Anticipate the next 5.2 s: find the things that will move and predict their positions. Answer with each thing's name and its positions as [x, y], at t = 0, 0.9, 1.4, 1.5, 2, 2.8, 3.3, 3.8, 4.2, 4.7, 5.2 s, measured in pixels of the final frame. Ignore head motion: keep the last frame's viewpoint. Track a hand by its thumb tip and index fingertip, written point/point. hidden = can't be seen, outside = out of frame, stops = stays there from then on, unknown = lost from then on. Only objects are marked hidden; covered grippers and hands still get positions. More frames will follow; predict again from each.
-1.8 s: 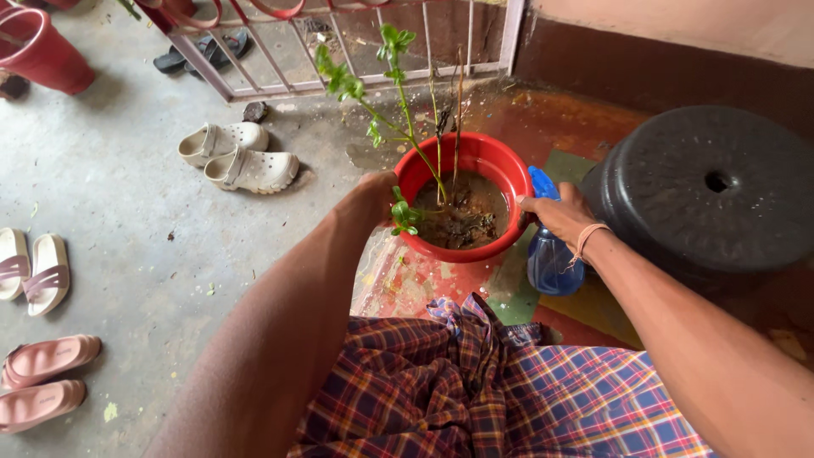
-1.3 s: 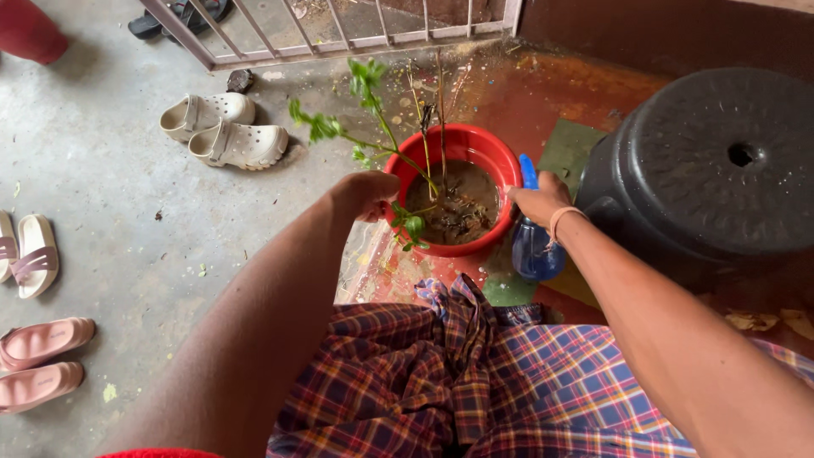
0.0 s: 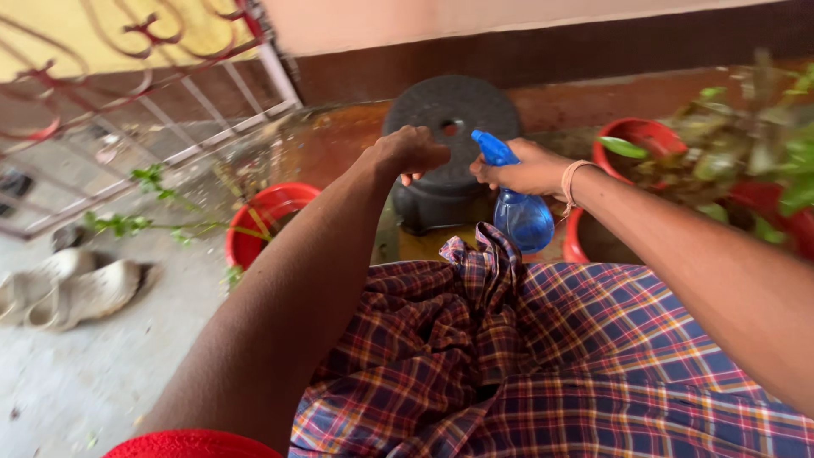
blue spray bottle: [519, 206] [682, 200] [689, 222] [681, 229] [656, 287] [661, 311] [653, 288] [599, 144] [461, 182] [396, 207] [399, 218]
red pot with broad-leafed vine: [776, 216] [776, 216] [776, 216] [776, 216] [776, 216] [696, 211] [638, 209] [538, 86] [362, 133] [284, 180] [294, 193]
left hand: [435, 160]/[422, 175] [572, 224]/[557, 225] [593, 189]/[579, 183] [589, 191]/[568, 181] [604, 206]/[607, 216] [592, 205]/[585, 201] [571, 202]/[560, 191] [481, 77]/[478, 73] [327, 125]/[323, 128] [260, 194]/[256, 191] [267, 220]/[247, 207]
right hand: [473, 173]/[476, 178] [613, 176]/[603, 180] [660, 156]/[667, 165] [657, 166]/[664, 177] [679, 233]/[683, 232] [683, 259]/[694, 256] [681, 234]/[685, 237] [609, 67]/[614, 71] [453, 99]/[453, 106] [362, 150]/[364, 156] [353, 181]/[360, 183]

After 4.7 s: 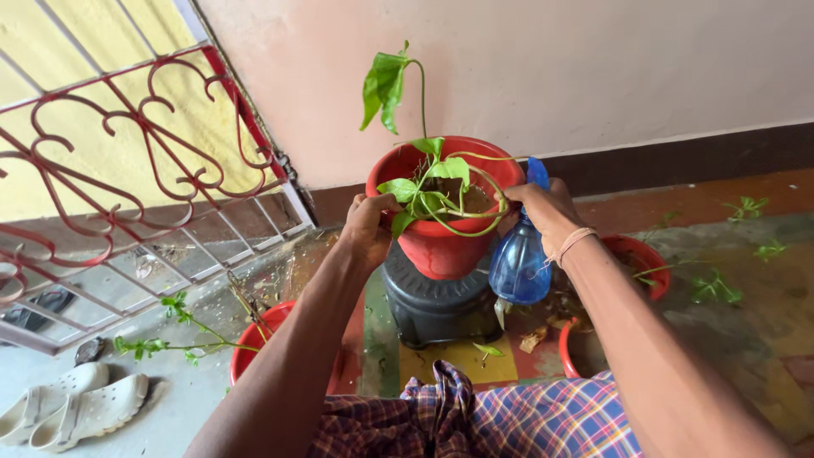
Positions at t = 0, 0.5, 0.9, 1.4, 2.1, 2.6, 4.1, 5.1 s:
blue spray bottle: [523, 254] [516, 265] [574, 183] [571, 248] [600, 289] [571, 275] [576, 263] [597, 276]
red pot with broad-leafed vine: [445, 204] [428, 212] [431, 214] [443, 225] stops
left hand: [397, 204]/[395, 201] [384, 225]/[369, 209] [374, 216]/[376, 219] [397, 198]/[397, 192] [461, 194]/[451, 193] [417, 196]/[423, 178] [403, 192]/[401, 178] [401, 189]/[410, 209]
right hand: [507, 191]/[507, 198] [481, 215]/[487, 219] [579, 111]/[583, 110] [538, 157]/[528, 167] [516, 218]/[529, 244] [491, 191]/[503, 222] [508, 185]/[534, 211] [509, 206]/[546, 227]

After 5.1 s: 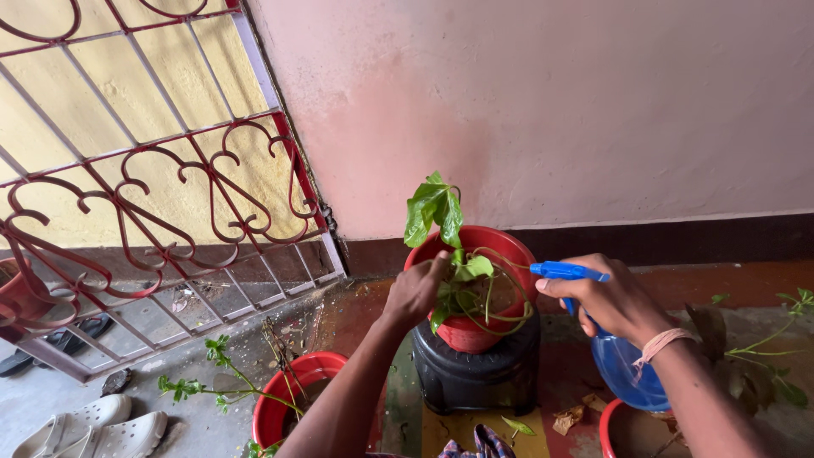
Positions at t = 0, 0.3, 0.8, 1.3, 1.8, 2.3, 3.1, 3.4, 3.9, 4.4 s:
blue spray bottle: [623, 356] [623, 353] [617, 351] [608, 346] [598, 341] [600, 341] [621, 357] [616, 350] [615, 351] [605, 356]
left hand: [439, 252]/[445, 271] [452, 291]/[453, 286] [448, 267]/[448, 263] [444, 245]/[451, 239] [451, 273]/[441, 237] [442, 282]/[439, 230] [416, 238]/[422, 255] [414, 233]/[426, 247] [432, 252]/[395, 248] [451, 249]/[461, 262]
right hand: [539, 280]/[574, 303] [537, 279]/[570, 303] [540, 279]/[566, 299] [536, 276]/[557, 295] [533, 277]/[552, 294] [539, 273]/[558, 289] [545, 284]/[574, 305] [544, 279]/[565, 296] [551, 276]/[573, 294] [544, 273]/[549, 293]

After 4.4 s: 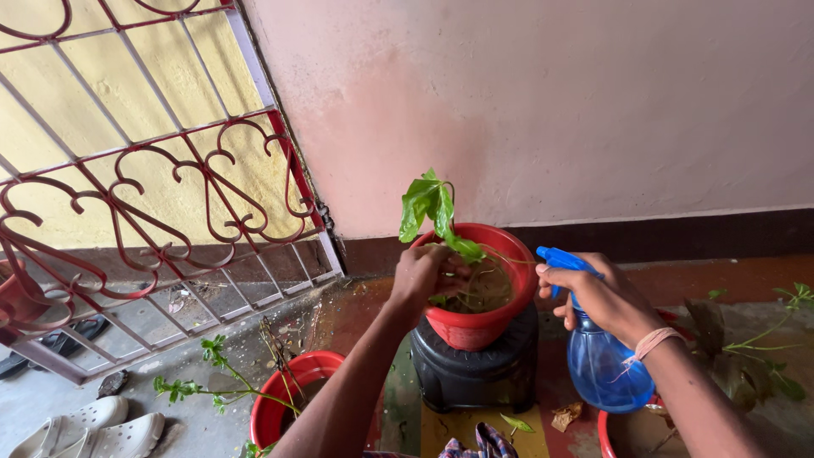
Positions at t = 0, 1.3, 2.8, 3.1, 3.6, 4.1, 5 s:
blue spray bottle: [603, 352] [611, 357] [593, 346] [585, 340] [588, 343] [589, 350] [587, 342]
left hand: [448, 246]/[458, 259] [481, 273]/[469, 256] [400, 218]/[389, 224] [416, 223]/[387, 216] [413, 213]/[426, 231] [441, 236]/[410, 224] [454, 238]/[445, 237]
right hand: [542, 269]/[546, 289] [534, 266]/[557, 306] [535, 259]/[543, 288] [535, 257]/[539, 281] [537, 253]/[538, 279] [528, 261]/[536, 290] [524, 262]/[536, 284]

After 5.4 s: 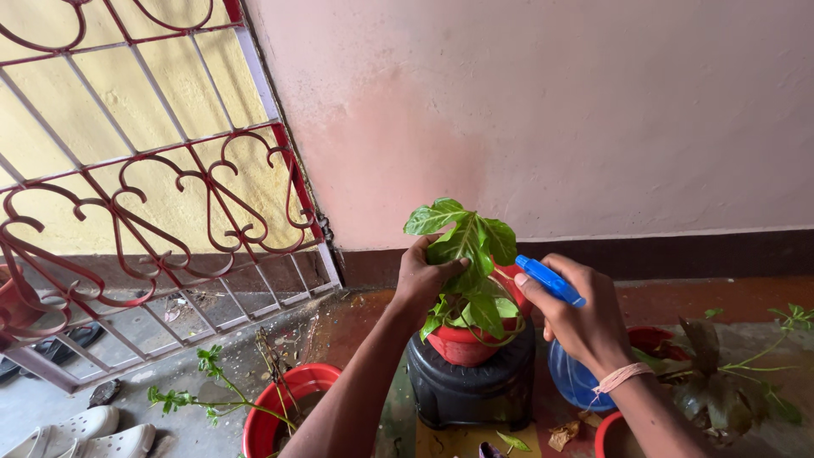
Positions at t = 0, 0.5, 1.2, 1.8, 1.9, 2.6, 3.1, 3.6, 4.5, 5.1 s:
blue spray bottle: [581, 358] [579, 351] [576, 357] [584, 360] [585, 365] [582, 364] [589, 367] [594, 361] [578, 351] [596, 366]
left hand: [465, 260]/[454, 239] [461, 265]/[456, 234] [446, 258]/[456, 232] [442, 238]/[447, 230] [446, 242]/[448, 229] [454, 262]/[448, 228] [435, 236]/[445, 241] [450, 261]/[446, 240] [448, 279]/[458, 252] [433, 241]/[443, 247]
right hand: [521, 276]/[535, 299] [523, 272]/[533, 287] [516, 281]/[529, 294] [524, 277]/[536, 296] [524, 278]/[539, 303] [521, 282]/[539, 303] [526, 282]/[549, 307] [533, 277]/[551, 300] [525, 279]/[535, 290] [523, 285]/[539, 301]

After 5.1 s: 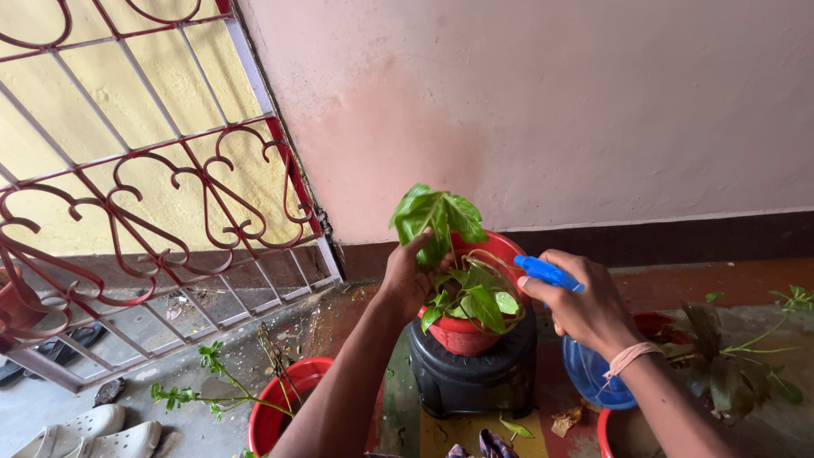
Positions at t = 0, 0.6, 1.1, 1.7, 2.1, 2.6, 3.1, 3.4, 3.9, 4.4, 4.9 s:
blue spray bottle: [594, 355] [608, 362] [607, 357] [607, 357] [613, 362] [612, 366] [619, 363] [622, 361] [615, 350] stops
left hand: [429, 234]/[438, 240] [460, 248]/[461, 265] [458, 265]/[460, 262] [453, 271]/[436, 243] [438, 271]/[414, 250] [440, 270]/[426, 255] [476, 258]/[477, 264] [506, 341]/[508, 298] [464, 252]/[465, 226] [452, 247]/[459, 235] [448, 245]/[456, 238]
right hand: [520, 276]/[536, 291] [527, 287]/[553, 308] [531, 282]/[554, 296] [539, 284]/[555, 295] [548, 281]/[564, 297] [551, 281]/[565, 300] [555, 284]/[576, 302] [552, 289]/[571, 299] [552, 286]/[568, 294] [554, 279]/[570, 293] [556, 283]/[578, 292]

